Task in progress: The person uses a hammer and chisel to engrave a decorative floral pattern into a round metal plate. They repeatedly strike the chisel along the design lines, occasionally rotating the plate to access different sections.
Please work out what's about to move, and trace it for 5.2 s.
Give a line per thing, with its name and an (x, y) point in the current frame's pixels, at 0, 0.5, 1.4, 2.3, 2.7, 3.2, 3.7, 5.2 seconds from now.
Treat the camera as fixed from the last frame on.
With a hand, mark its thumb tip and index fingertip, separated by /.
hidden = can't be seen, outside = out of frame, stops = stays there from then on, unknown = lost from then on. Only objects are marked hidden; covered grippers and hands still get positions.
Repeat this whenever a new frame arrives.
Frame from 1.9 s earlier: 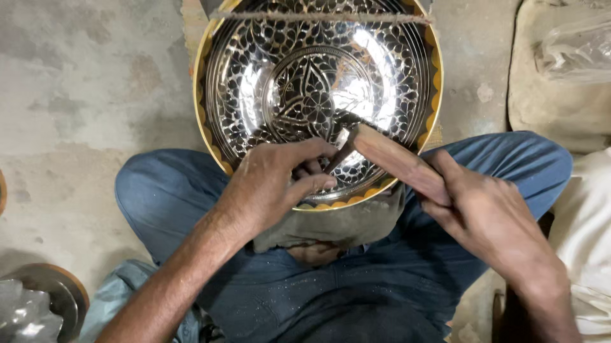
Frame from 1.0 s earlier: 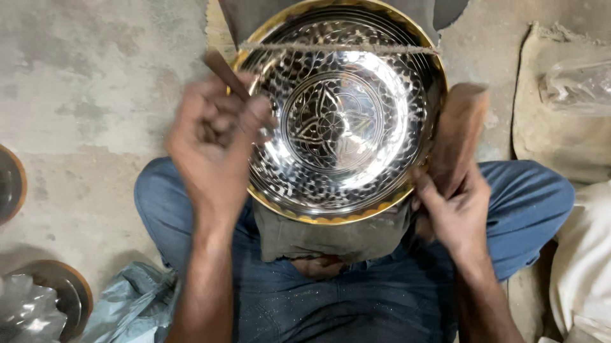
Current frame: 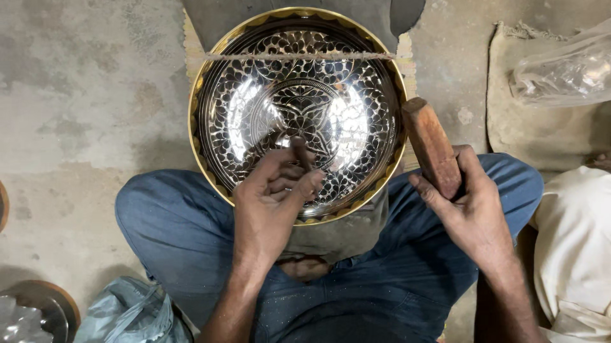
wooden mallet stick: (434, 152) (420, 155) (407, 168) (404, 145) (405, 144) (419, 131) (422, 125) (404, 148)
small dark metal chisel: (303, 157) (292, 157) (332, 161) (343, 160) stops
left hand: (319, 176)/(309, 157) (314, 174)/(300, 158) (343, 180)/(335, 166) (350, 179)/(345, 162) (351, 179)/(346, 162) (353, 179)/(345, 160) (351, 181)/(345, 160) (349, 186)/(343, 167)
right hand: (413, 183)/(434, 168) (419, 194)/(430, 158) (417, 201)/(423, 163) (434, 175)/(438, 153) (439, 175)/(437, 143) (437, 154)/(435, 135) (441, 155)/(444, 132) (449, 168)/(452, 161)

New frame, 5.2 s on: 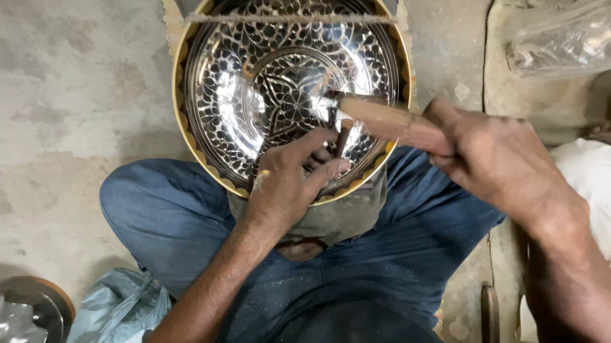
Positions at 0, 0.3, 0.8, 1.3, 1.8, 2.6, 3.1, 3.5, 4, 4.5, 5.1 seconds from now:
wooden mallet stick: (401, 127) (405, 126) (431, 97) (432, 90) (416, 133) (417, 130) (423, 111) (408, 144) (420, 125) (414, 137) (408, 149)
left hand: (346, 167)/(339, 147) (344, 167)/(337, 145) (345, 168)/(340, 147) (343, 168)/(338, 146) (341, 171)/(336, 147) (339, 173)/(332, 144) (338, 174)/(333, 144) (336, 176)/(333, 147) (333, 175)/(331, 150) (332, 174)/(328, 155) (333, 175)/(331, 147)
right hand: (447, 145)/(450, 138) (430, 157)/(430, 131) (430, 147)/(441, 116) (430, 148)/(439, 116) (431, 165)/(433, 139) (430, 164)/(433, 132) (428, 161)/(434, 128) (431, 171)/(434, 155) (432, 167)/(434, 141) (432, 178)/(431, 142) (424, 179)/(426, 153)

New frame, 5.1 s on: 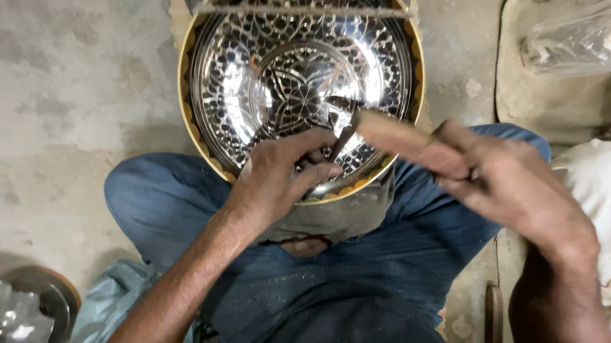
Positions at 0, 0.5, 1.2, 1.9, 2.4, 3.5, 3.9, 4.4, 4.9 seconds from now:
wooden mallet stick: (416, 147) (427, 135) (399, 151) (398, 152) (405, 153) (396, 157) (413, 142) (392, 157) (399, 157)
small dark metal chisel: (339, 145) (336, 146) (336, 149) (334, 152) (335, 148) (333, 154) stops
left hand: (339, 173)/(338, 144) (336, 173)/(332, 147) (336, 175)/(331, 150) (332, 177)/(328, 155) (330, 176)/(330, 149) (329, 180)/(329, 161) (327, 180)/(329, 153) (324, 181)/(322, 160) (320, 178)/(323, 156)
right hand: (432, 178)/(434, 151) (437, 168)/(437, 142) (422, 193)/(423, 163) (420, 189)/(418, 158) (424, 185)/(420, 153) (420, 197)/(425, 164) (426, 186)/(433, 158) (425, 202)/(423, 174) (422, 194)/(419, 159)

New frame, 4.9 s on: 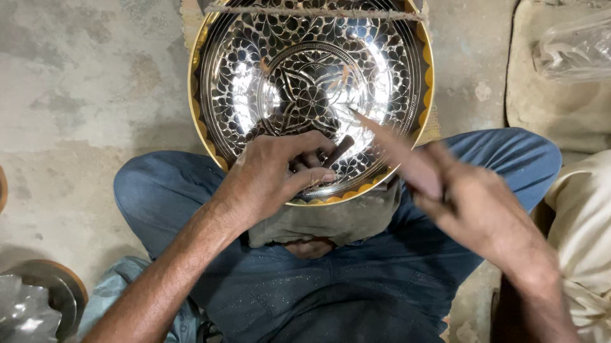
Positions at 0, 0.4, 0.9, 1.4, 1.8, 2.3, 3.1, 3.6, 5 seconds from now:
wooden mallet stick: (406, 160) (437, 130) (438, 126) (396, 166) (412, 144) (429, 130) (424, 137) (416, 126) (420, 120)
small dark metal chisel: (336, 153) (336, 155) (335, 154) (333, 155) (331, 151) (300, 134) (340, 142) (345, 141) (351, 141)
left hand: (326, 179)/(329, 157) (329, 179)/(329, 159) (325, 179)/(329, 155) (327, 181)/(327, 161) (325, 178)/(324, 156) (308, 152)/(299, 133) (350, 163)/(340, 148) (354, 162)/(349, 144) (358, 164)/(349, 146)
right hand: (429, 198)/(426, 162) (435, 186)/(446, 184) (422, 174)/(436, 145) (424, 208)/(432, 175) (421, 187)/(439, 160) (396, 161)/(408, 147) (430, 182)/(446, 134) (455, 157)/(456, 129) (466, 144)/(465, 128)

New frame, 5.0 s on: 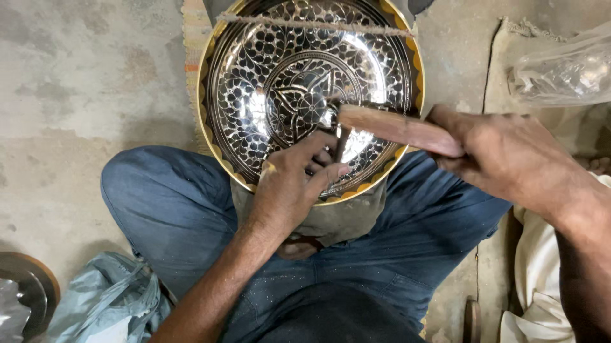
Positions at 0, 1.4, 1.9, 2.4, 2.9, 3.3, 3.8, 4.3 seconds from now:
wooden mallet stick: (406, 131) (419, 128) (430, 104) (413, 142) (405, 145) (403, 147) (400, 144) (412, 136)
left hand: (346, 169)/(338, 152) (347, 171)/(342, 152) (345, 174)/(340, 153) (340, 176)/(338, 157) (340, 175)/(336, 159) (338, 177)/(336, 158) (337, 177)/(334, 161) (336, 178)/(330, 162)
right hand: (446, 157)/(446, 142) (435, 159)/(433, 127) (434, 163)/(453, 107) (442, 173)/(442, 152) (438, 183)/(442, 154) (431, 180)/(435, 153) (434, 185)/(436, 158) (429, 176)/(429, 152)

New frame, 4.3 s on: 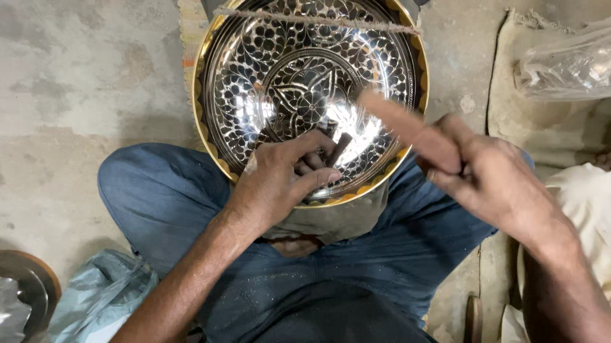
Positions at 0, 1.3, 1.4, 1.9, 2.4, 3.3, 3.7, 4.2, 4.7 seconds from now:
wooden mallet stick: (415, 132) (400, 150) (426, 123) (416, 129) (395, 153) (396, 161) (410, 147) (396, 163) (396, 166)
small dark metal chisel: (337, 152) (334, 155) (333, 153) (330, 154) (329, 156) (330, 158) (328, 157) stops
left hand: (337, 176)/(331, 160) (334, 178)/(331, 161) (331, 178)/(326, 159) (326, 178)/(324, 162) (328, 181)/(324, 164) (325, 183)/(322, 166) (321, 180)/(320, 164) (322, 184)/(321, 168) (318, 186)/(316, 170)
right hand: (432, 174)/(432, 149) (441, 190)/(441, 157) (426, 171)/(429, 138) (423, 179)/(433, 155) (436, 195)/(439, 169) (431, 201)/(433, 174) (422, 189)/(428, 148) (442, 205)/(439, 171) (423, 200)/(424, 162)

